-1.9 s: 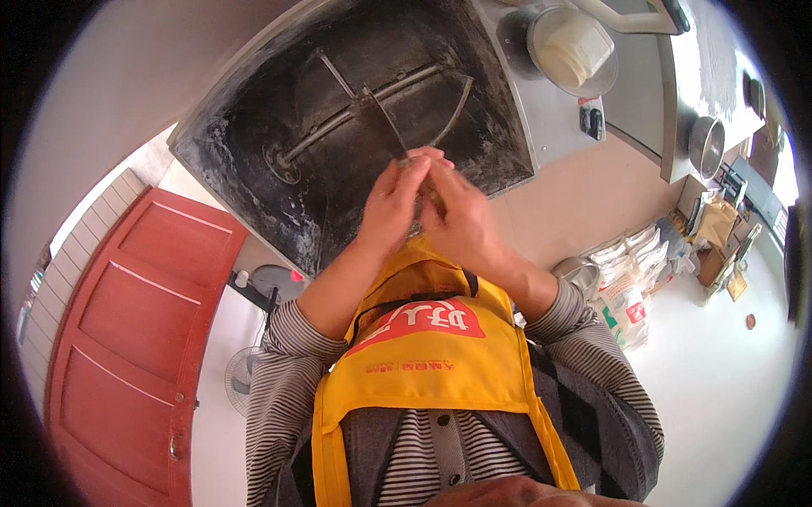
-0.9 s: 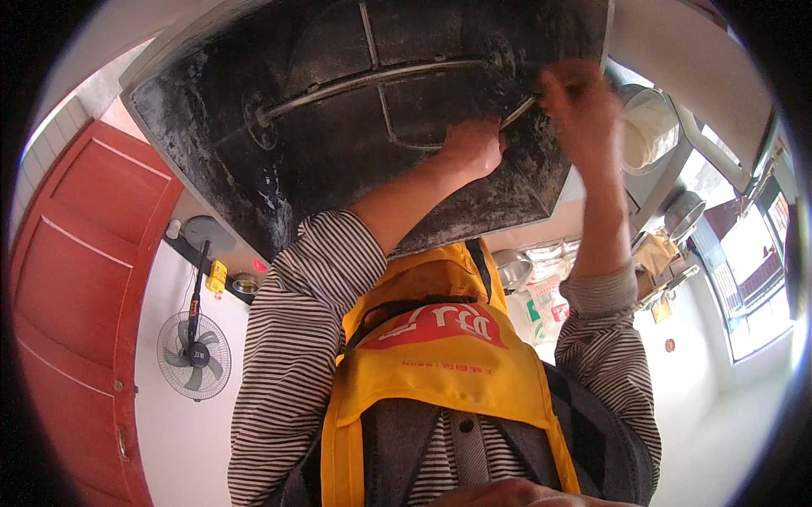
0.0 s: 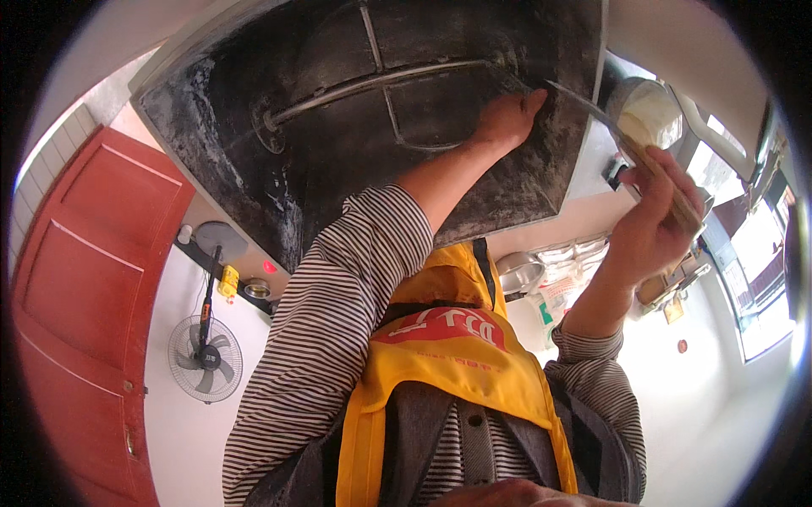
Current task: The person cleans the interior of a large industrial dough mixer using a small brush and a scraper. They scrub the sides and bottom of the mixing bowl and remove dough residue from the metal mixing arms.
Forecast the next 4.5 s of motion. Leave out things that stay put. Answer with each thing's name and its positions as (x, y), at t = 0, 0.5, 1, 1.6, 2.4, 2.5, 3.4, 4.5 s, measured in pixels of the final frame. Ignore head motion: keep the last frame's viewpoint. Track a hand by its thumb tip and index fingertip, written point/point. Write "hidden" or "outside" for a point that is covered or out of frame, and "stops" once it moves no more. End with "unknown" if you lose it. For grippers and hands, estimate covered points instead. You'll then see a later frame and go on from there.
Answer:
metal scraper with wooden handle: (620, 136) (578, 149) (573, 169) (488, 72) (485, 73) (484, 74) (507, 86) (529, 131)
left hand: (542, 94)/(529, 111) (469, 65)/(458, 69) (435, 52)/(422, 47) (433, 51)/(437, 50) (443, 63)/(440, 57) (444, 62)/(441, 56) (439, 56)/(434, 55) (409, 84)/(415, 58)
right hand: (655, 170)/(667, 160) (575, 194)/(606, 184) (564, 207)/(596, 198) (487, 84)/(499, 66) (486, 86)/(498, 69) (483, 88)/(495, 71) (510, 107)/(519, 87) (547, 167)/(548, 147)

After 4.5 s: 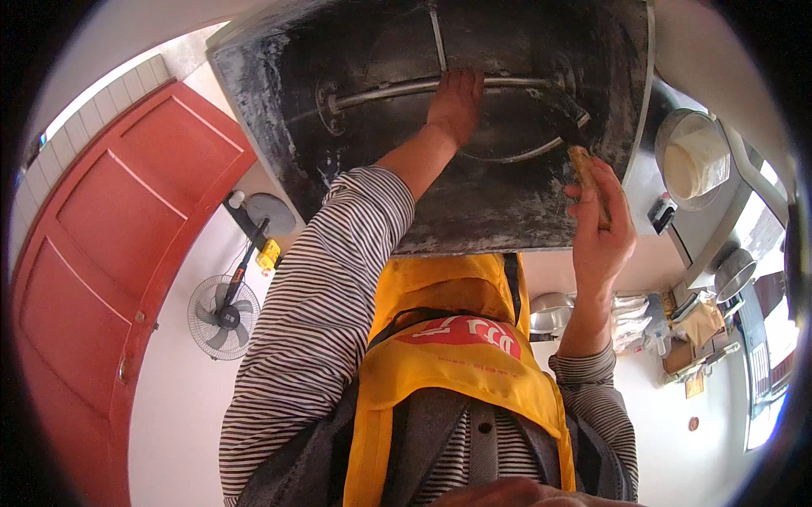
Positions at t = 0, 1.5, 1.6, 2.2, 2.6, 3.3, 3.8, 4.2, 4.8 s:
metal scraper with wooden handle: (575, 150) (540, 190) (547, 189) (613, 229) (624, 241) (645, 164) (633, 128) (604, 106) (663, 132)
left hand: (471, 94)/(479, 70) (475, 159)/(483, 151) (475, 159)/(482, 150) (577, 122)/(560, 119) (569, 120)/(567, 108) (556, 100)/(561, 73) (565, 100)/(568, 90) (548, 89)/(552, 82) (583, 126)/(580, 111)
right hand: (588, 189)/(592, 169) (549, 203)/(552, 195) (557, 206)/(560, 198) (621, 271)/(628, 260) (626, 287)/(634, 278) (663, 193)/(664, 187) (663, 127)/(668, 137) (622, 98)/(631, 102) (703, 167)/(707, 166)

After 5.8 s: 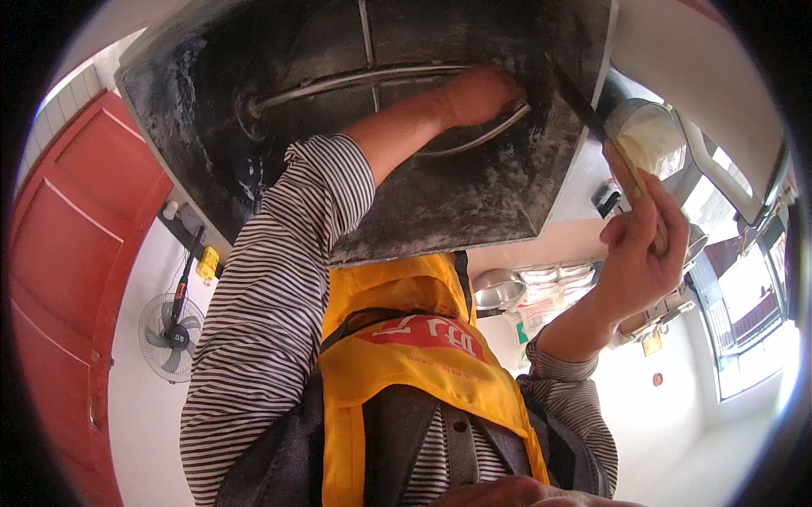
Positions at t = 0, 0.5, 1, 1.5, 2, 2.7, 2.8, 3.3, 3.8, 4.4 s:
metal scraper with wooden handle: (608, 143) (544, 114) (520, 82) (527, 105) (501, 153) (493, 173) (484, 173) (480, 160) (488, 169) (504, 173)
left hand: (508, 105)/(519, 101) (464, 100)/(470, 94) (362, 209)/(373, 193) (345, 250)/(341, 228) (349, 243)/(342, 241) (385, 136)/(377, 142) (377, 140)/(363, 137) (353, 132)/(342, 141) (361, 121)/(362, 108) (415, 82)/(431, 72)
right hand: (642, 198)/(650, 186) (571, 118)/(578, 104) (528, 47)/(546, 46) (549, 108)/(562, 99) (546, 172)/(541, 159) (498, 212)/(507, 203) (489, 206)/(499, 199) (473, 198)/(491, 194) (476, 200)/(496, 198) (475, 208)/(502, 204)

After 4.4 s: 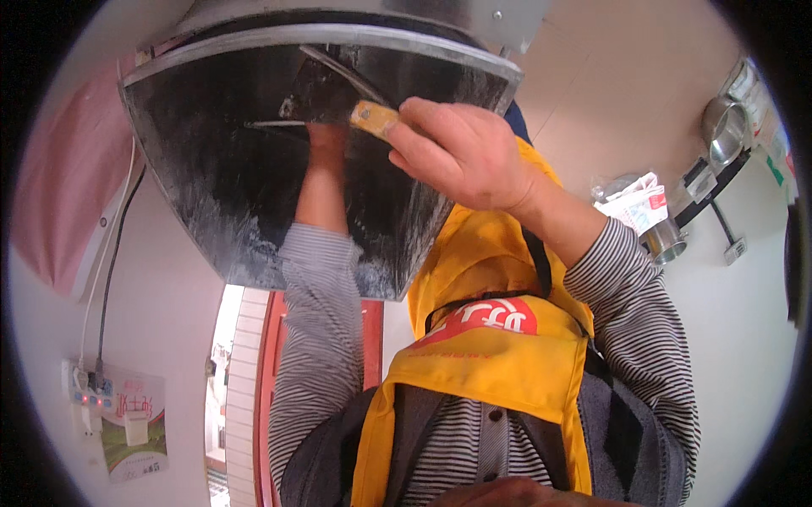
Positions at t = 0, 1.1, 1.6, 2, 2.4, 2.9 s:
metal scraper with wooden handle: (357, 114) (378, 82) (374, 70) (373, 68) (378, 81) (380, 67)
left hand: (353, 83)/(350, 62) (319, 60)/(308, 43) (332, 68)/(338, 45) (350, 39)/(353, 30) (363, 45)/(370, 35) (364, 46)/(380, 40)
right hand: (402, 155)/(397, 131) (433, 117)/(428, 91) (416, 78)/(437, 80) (421, 64)/(447, 69) (410, 76)/(438, 79) (432, 61)/(450, 66)

